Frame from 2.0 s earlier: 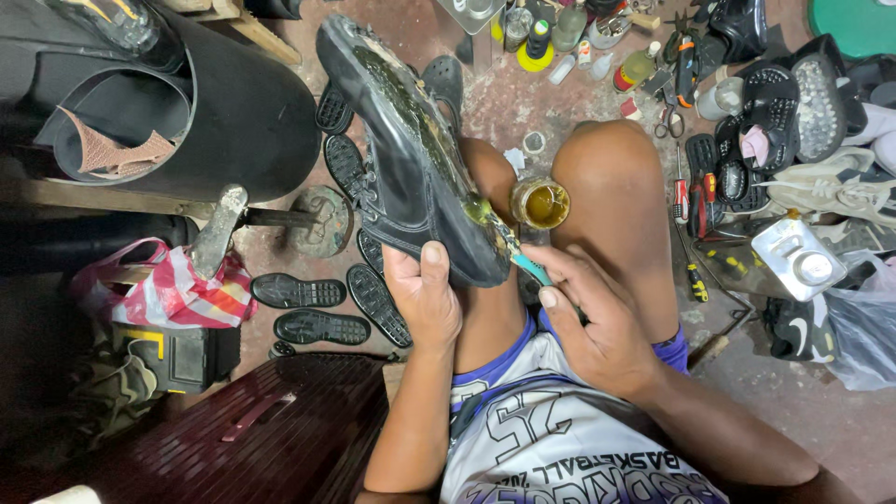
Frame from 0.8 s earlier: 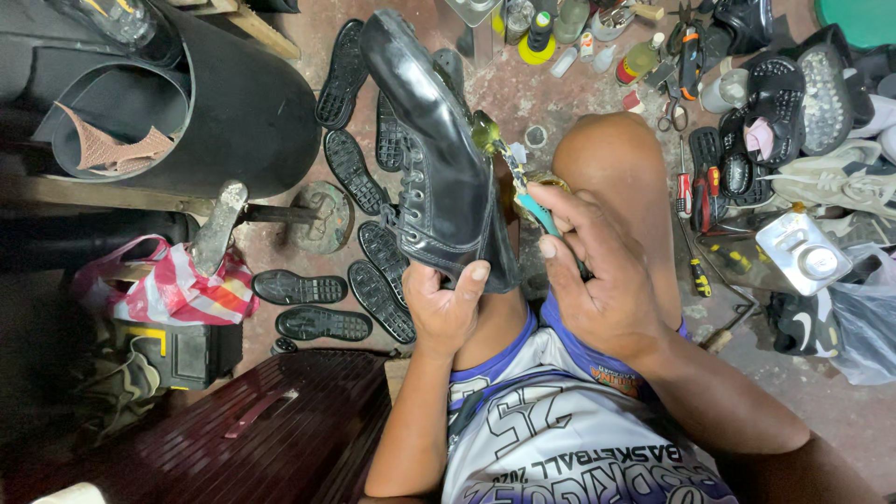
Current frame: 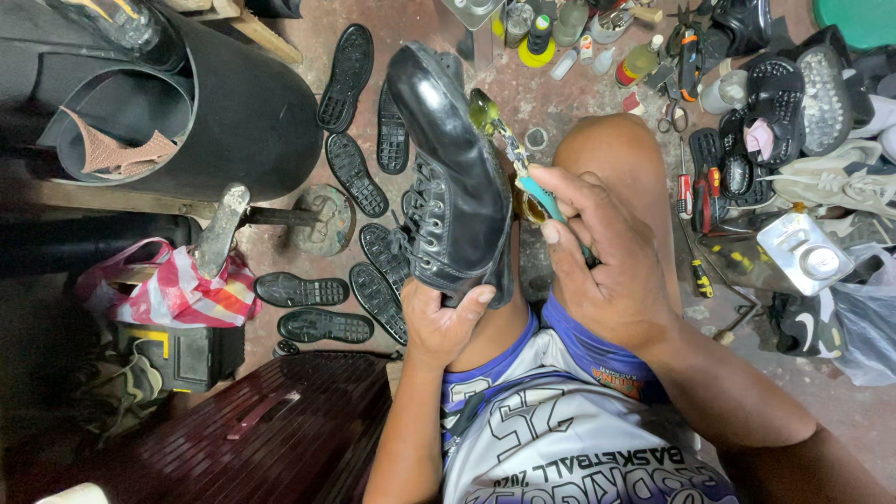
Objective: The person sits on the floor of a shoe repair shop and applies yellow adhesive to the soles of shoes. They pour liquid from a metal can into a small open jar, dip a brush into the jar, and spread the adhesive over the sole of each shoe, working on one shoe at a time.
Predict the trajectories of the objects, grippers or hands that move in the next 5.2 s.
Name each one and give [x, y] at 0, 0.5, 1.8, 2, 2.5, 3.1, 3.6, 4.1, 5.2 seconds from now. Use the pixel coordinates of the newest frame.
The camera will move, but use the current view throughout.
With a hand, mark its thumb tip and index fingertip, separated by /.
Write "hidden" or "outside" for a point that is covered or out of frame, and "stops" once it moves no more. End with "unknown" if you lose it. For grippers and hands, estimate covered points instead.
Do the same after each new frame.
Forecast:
black leather shoe: [452, 182] [334, 192] [275, 202] [308, 193] [302, 231] [336, 218] [338, 220] [355, 226] [333, 227]
teal-handled glue brush: [532, 186] [612, 126] [775, 238] [744, 196] [449, 282] [417, 242] [433, 251] [421, 243] [424, 267]
left hand: [492, 288]/[471, 257] [410, 284]/[388, 255] [277, 240]/[284, 201] [304, 238]/[308, 198] [314, 270]/[318, 229] [325, 259]/[343, 226] [327, 258]/[334, 238] [345, 263]/[346, 238] [322, 267]/[330, 239]
right hand: [551, 225]/[539, 171] [631, 162]/[631, 111] [721, 231]/[706, 209] [715, 233]/[698, 203] [480, 296]/[460, 267] [446, 268]/[427, 231] [459, 272]/[441, 238] [445, 264]/[427, 229] [452, 286]/[433, 255]

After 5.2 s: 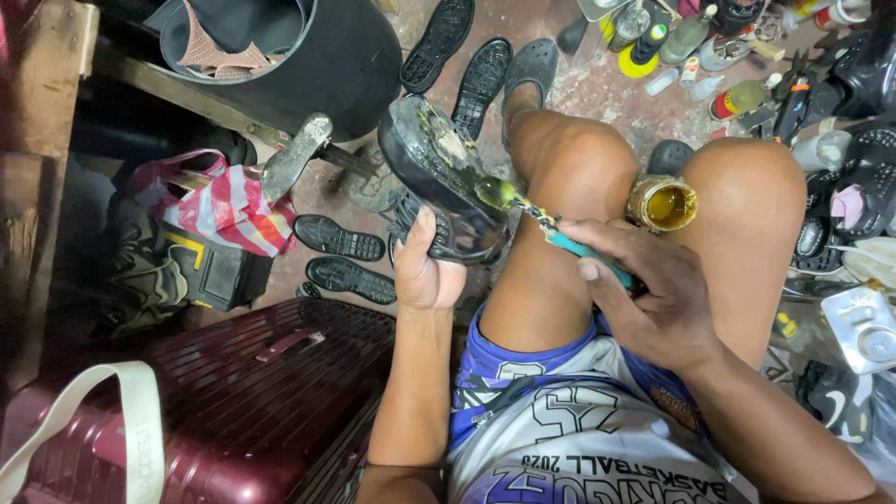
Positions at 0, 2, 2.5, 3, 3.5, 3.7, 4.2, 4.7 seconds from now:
black leather shoe: [445, 179] [392, 176] [396, 168] [427, 180] [427, 225] [433, 224] [454, 218] [458, 212]
teal-handled glue brush: [560, 238] hidden [714, 214] [725, 250] [607, 270] [583, 264] [571, 265] [571, 269]
left hand: [425, 215]/[437, 190] [354, 198]/[374, 170] [356, 180]/[375, 153] [385, 190]/[413, 145] [391, 202]/[422, 165] [397, 204]/[429, 169] [402, 216]/[435, 182] [415, 212]/[434, 183]

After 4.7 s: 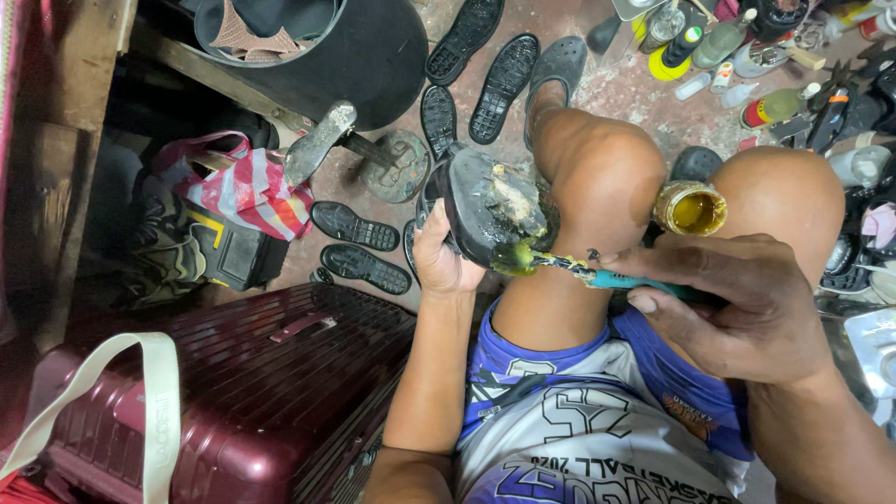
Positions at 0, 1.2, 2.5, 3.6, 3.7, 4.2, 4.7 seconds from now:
black leather shoe: [483, 210] [498, 245] [464, 214] [474, 212] [477, 211] [477, 215] [472, 221]
teal-handled glue brush: [602, 277] [593, 271] [618, 291] [613, 283] [613, 284] [611, 282] [601, 274]
left hand: [439, 207]/[461, 178] [451, 248]/[455, 198] [430, 216]/[423, 188] [432, 205]/[449, 180] [433, 207]/[449, 180] [440, 216]/[436, 189] [453, 236]/[438, 198]
right hand: [644, 298]/[630, 264] [622, 292]/[611, 258] [649, 315]/[632, 285] [637, 303]/[628, 273] [635, 302]/[627, 274] [635, 300]/[626, 272] [625, 290]/[611, 261]

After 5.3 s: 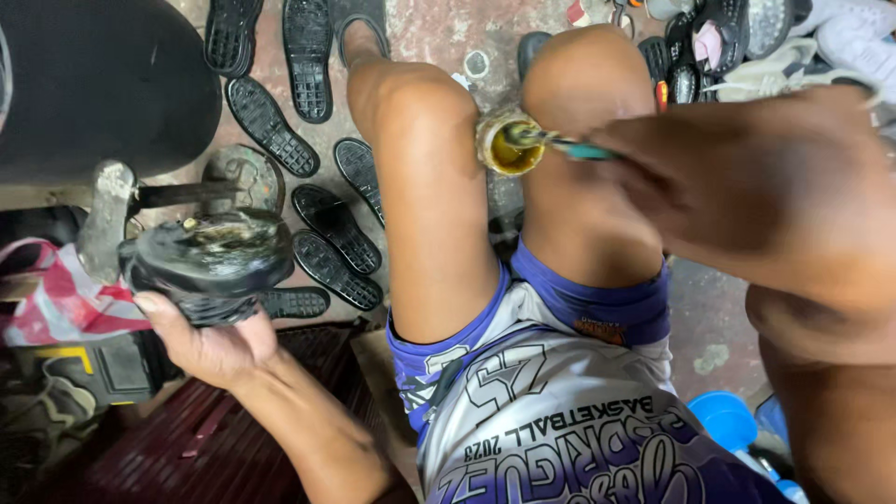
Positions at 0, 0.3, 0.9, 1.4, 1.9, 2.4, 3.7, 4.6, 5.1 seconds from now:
black leather shoe: [210, 263] [241, 232] [282, 207] [295, 203] [300, 202] [297, 208] [308, 234] [280, 229] [286, 220]
teal-handled glue brush: [581, 148] [528, 160] [622, 211] [568, 219] [526, 226] [509, 227] [505, 259] [481, 245] [520, 239]
left hand: [136, 303]/[146, 240] [186, 279]/[176, 229] [194, 236]/[193, 189] [220, 231]/[196, 187] [230, 232]/[193, 187] [243, 238]/[211, 196] [236, 266]/[225, 213] [263, 268]/[218, 230] [250, 243]/[216, 207]
right hand: [618, 173]/[600, 141] [555, 176]/[562, 152] [615, 215]/[596, 185] [594, 232]/[584, 196] [557, 236]/[536, 207] [544, 240]/[519, 214] [538, 261]/[509, 242] [513, 258]/[493, 235] [549, 249]/[534, 227]

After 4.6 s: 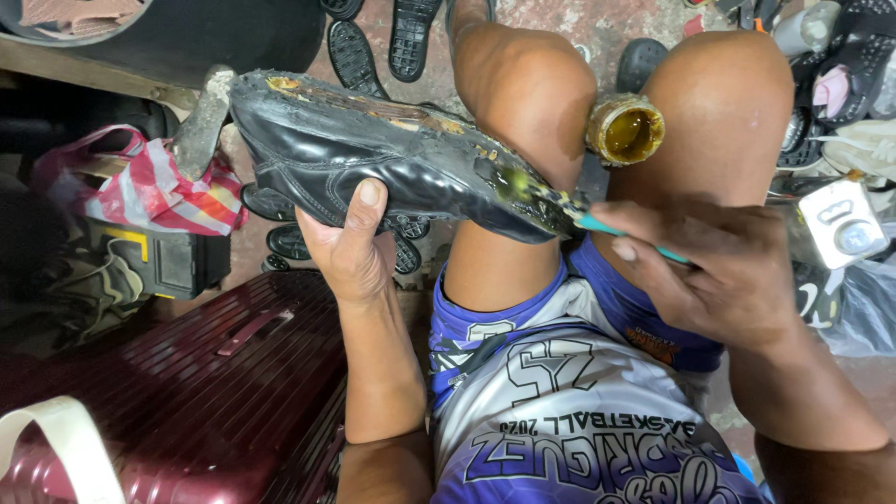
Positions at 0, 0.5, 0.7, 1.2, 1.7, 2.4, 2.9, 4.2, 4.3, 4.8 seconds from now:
black leather shoe: [392, 157] [400, 149] [399, 149] [381, 154] [382, 163] [391, 166] [397, 168] [397, 162] [410, 147] [446, 150]
teal-handled glue brush: [588, 220] [625, 225] [618, 224] [599, 222] [575, 222] [548, 217] [549, 221] [765, 201] [769, 239] [619, 216]
left hand: [370, 188]/[334, 144] [366, 161]/[339, 121] [372, 166]/[345, 125] [371, 188]/[336, 147] [391, 216]/[336, 163] [419, 227]/[361, 162] [421, 225]/[373, 170] [338, 195]/[318, 131] [354, 181]/[332, 118] [406, 173]/[378, 107]
right hand: [616, 240]/[607, 211] [653, 242]/[646, 215] [648, 240]/[640, 212] [628, 238]/[615, 213] [604, 237]/[589, 210] [584, 238]/[568, 208] [583, 239]/[566, 209] [758, 207]/[749, 192] [770, 251]/[756, 224] [644, 223]/[639, 199]

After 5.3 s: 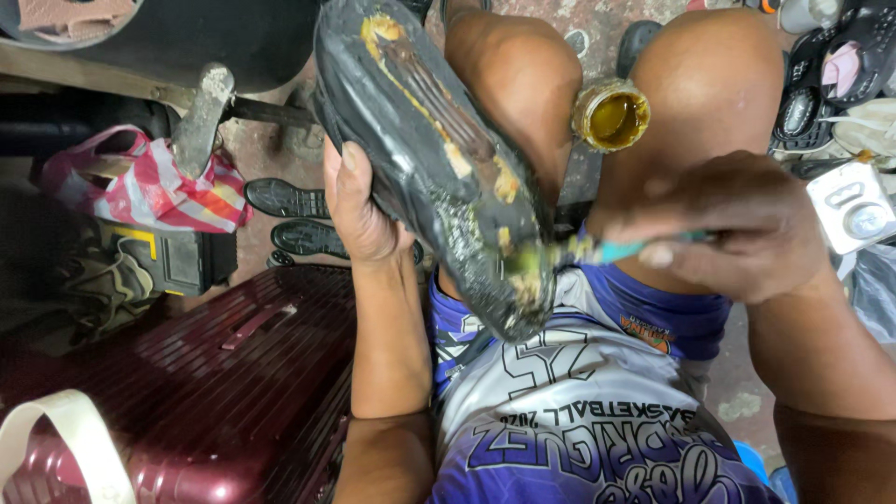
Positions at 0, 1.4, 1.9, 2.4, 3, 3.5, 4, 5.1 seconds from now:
black leather shoe: [431, 165] [438, 143] [474, 187] [461, 171] [394, 171] [447, 171] [499, 198] [507, 204]
teal-handled glue brush: [609, 251] [592, 233] [575, 141] [580, 158] [711, 133] [730, 113] outside [694, 107]
left hand: [346, 150]/[362, 84] [399, 167]/[378, 93] [411, 163]/[426, 87] [401, 151]/[411, 85] [331, 186]/[311, 112] [415, 170]/[424, 121] [447, 138]/[486, 80] [493, 163]/[515, 127]
right hand: [642, 251]/[619, 217] [625, 250]/[615, 219] [612, 157]/[589, 120] [625, 179]/[601, 144] [738, 154]/[730, 126] [773, 130]/[729, 100] outside [714, 119]/[713, 84]

